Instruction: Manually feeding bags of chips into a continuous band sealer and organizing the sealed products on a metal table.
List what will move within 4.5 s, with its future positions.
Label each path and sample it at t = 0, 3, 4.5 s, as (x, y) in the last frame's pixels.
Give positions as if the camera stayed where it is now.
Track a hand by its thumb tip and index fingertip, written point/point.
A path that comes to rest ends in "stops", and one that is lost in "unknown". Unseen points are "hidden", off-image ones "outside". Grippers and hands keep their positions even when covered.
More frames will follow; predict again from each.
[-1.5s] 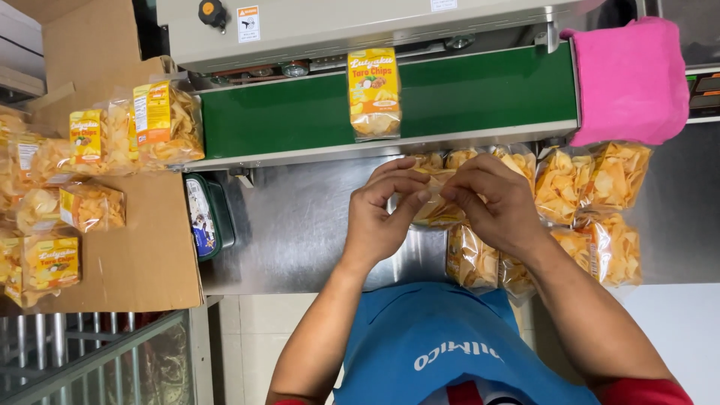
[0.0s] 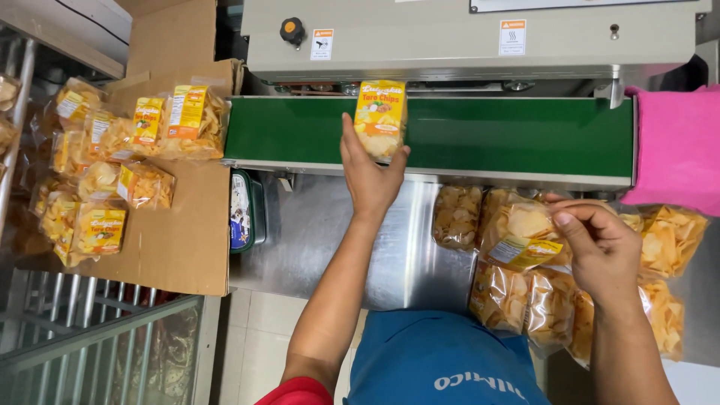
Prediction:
bag of taro chips: (380, 118) (195, 125) (195, 125)
bag of taro chips: (523, 234) (492, 209) (554, 97)
left hand: (404, 149)/(343, 116) (187, 194)/(163, 192) (562, 98)/(518, 105)
right hand: (560, 214)/(557, 218) (574, 189)/(565, 177) (572, 88)/(564, 97)

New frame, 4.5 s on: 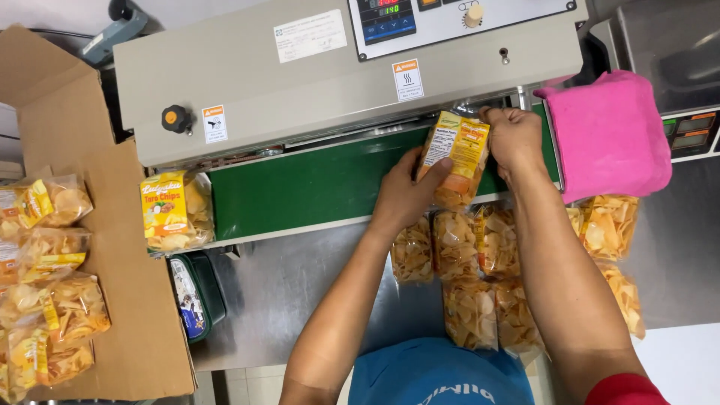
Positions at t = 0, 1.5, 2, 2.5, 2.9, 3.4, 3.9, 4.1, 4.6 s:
bag of taro chips: (456, 158) (291, 261) stops
bag of taro chips: (412, 250) (409, 246) (430, 313) (418, 320) (412, 295) (406, 288) (405, 280) (415, 282) (426, 280)
left hand: (464, 158)/(431, 152) (414, 292)/(376, 248) (389, 385)/(387, 314) outside/(383, 320) (392, 359)/(385, 349) (393, 362)/(397, 351) (395, 347)/(398, 339) (405, 344)/(403, 335) (404, 311)/(401, 314)
right hand: (482, 112)/(478, 122) (464, 275)/(460, 261) (434, 308)/(423, 281) (432, 343)/(422, 328) (409, 346)/(404, 341) (416, 340)/(413, 331) (415, 334)/(415, 325) (419, 332)/(414, 321) (415, 313)/(416, 300)

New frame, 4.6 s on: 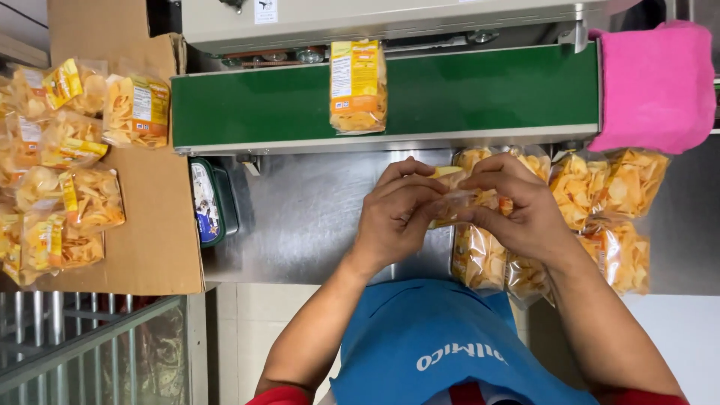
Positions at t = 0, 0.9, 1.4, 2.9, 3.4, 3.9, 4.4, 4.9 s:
bag of taro chips: (358, 87) (327, 89) (310, 89) (235, 110) stops
bag of taro chips: (459, 197) (493, 189) (500, 186) (491, 115) (478, 105) (477, 112) (473, 96) (452, 78)
bag of taro chips: (474, 160) (474, 160) (474, 160) (474, 160) (474, 160) (474, 160) (474, 160) (464, 187)
left hand: (446, 199)/(444, 201) (357, 118)/(283, 91) (336, 114)/(259, 87) (504, 140)/(476, 87) (507, 94)/(476, 52) (513, 90)/(463, 63) (501, 107)/(440, 69) (407, 219)/(390, 196)
right hand: (455, 207)/(459, 192) (519, 178)/(519, 180) (534, 171)/(536, 171) (538, 69)/(533, 80) (528, 47)/(523, 59) (532, 37)/(523, 37) (529, 80)/(528, 71) (447, 207)/(466, 171)

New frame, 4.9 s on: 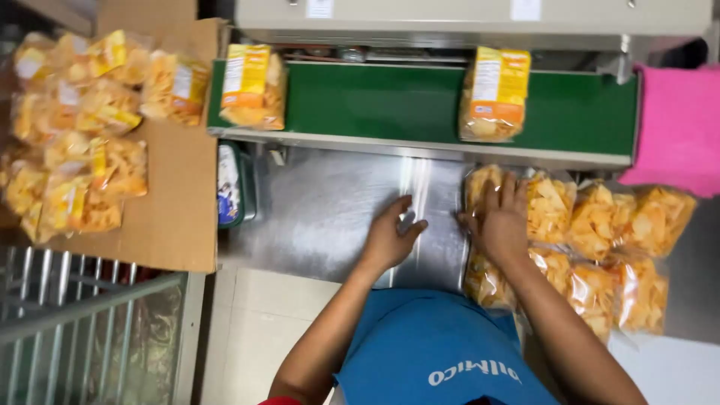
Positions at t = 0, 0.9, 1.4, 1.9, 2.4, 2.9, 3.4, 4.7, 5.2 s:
bag of taro chips: (174, 88) (168, 83) (181, 107) (11, 129) stops
bag of taro chips: (253, 87) (253, 87) (253, 87) (253, 87) (191, 83) (136, 149) stops
bag of taro chips: (495, 94) (495, 94) (495, 94) (495, 94) (495, 94) (495, 94) (393, 94) (350, 86) (345, 82)
bag of taro chips: (486, 197) (499, 215) (486, 203) (473, 189) (514, 213) (517, 210) (527, 217) (542, 221) (542, 218)
left hand: (425, 221)/(410, 197) (160, 107)/(120, 96) (176, 129)/(144, 121) (82, 140)/(65, 145) (205, 107)/(149, 102) (187, 119)/(133, 116) (409, 126)/(350, 89) (378, 112)/(309, 80) (367, 108)/(297, 77)
right hand: (466, 215)/(489, 182) (497, 242)/(538, 182) unknown

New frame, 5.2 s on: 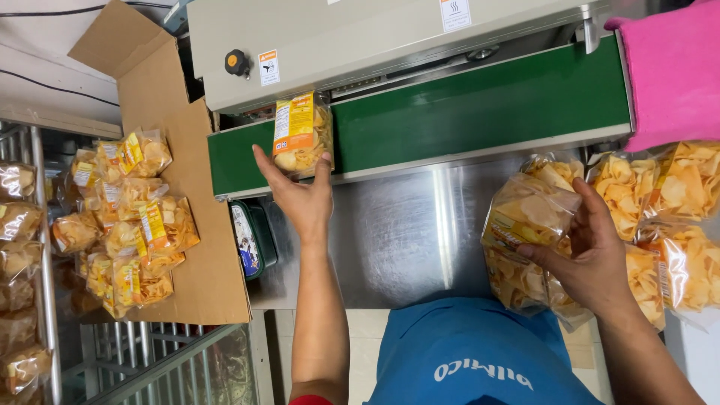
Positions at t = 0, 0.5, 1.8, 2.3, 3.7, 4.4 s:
bag of taro chips: (303, 134) (290, 140) (249, 138) (249, 138) (249, 138) (181, 171)
bag of taro chips: (531, 218) (531, 216) (478, 205) (512, 149) (500, 93) (445, 100)
left hand: (323, 155)/(254, 146) (313, 160)/(245, 154) (489, 208)/(479, 181) (504, 81)/(501, 90) (500, 64)/(471, 62) (240, 170)/(178, 175)
right hand: (527, 256)/(573, 182) (527, 256)/(574, 184) (497, 215)/(501, 197) (537, 81)/(533, 93) (534, 47)/(530, 43) (575, 200)/(572, 193)

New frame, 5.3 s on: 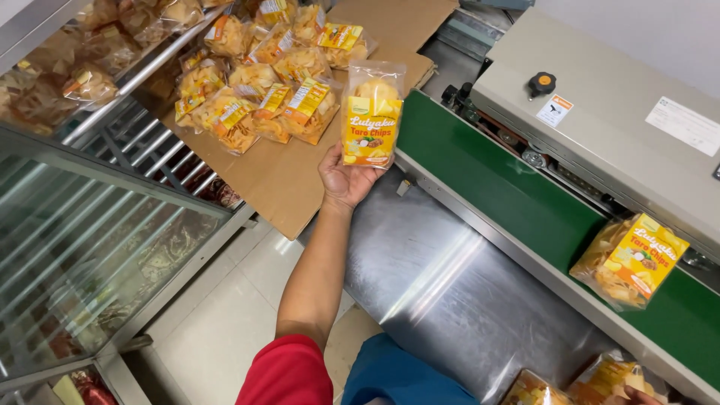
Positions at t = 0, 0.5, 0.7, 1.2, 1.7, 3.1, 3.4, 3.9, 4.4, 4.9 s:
bag of taro chips: (371, 118) (359, 105) (306, 84) hidden hidden hidden hidden hidden hidden hidden
bag of taro chips: (630, 261) (630, 261) (630, 261) (630, 261) (562, 218) (539, 194) (530, 188) (514, 178) (503, 173) (493, 165)
bag of taro chips: (536, 390) (536, 390) (536, 390) (536, 390) (536, 390) outside outside (536, 394) stops
left hand: (340, 142)/(365, 126) (327, 132)/(345, 122) (298, 102)/(299, 113) (361, 105)/(354, 92) (592, 279)/(557, 205) (568, 240)/(538, 173) (557, 231)/(527, 166) (537, 219)/(504, 158) (524, 213)/(490, 152) (513, 204)/(480, 145)

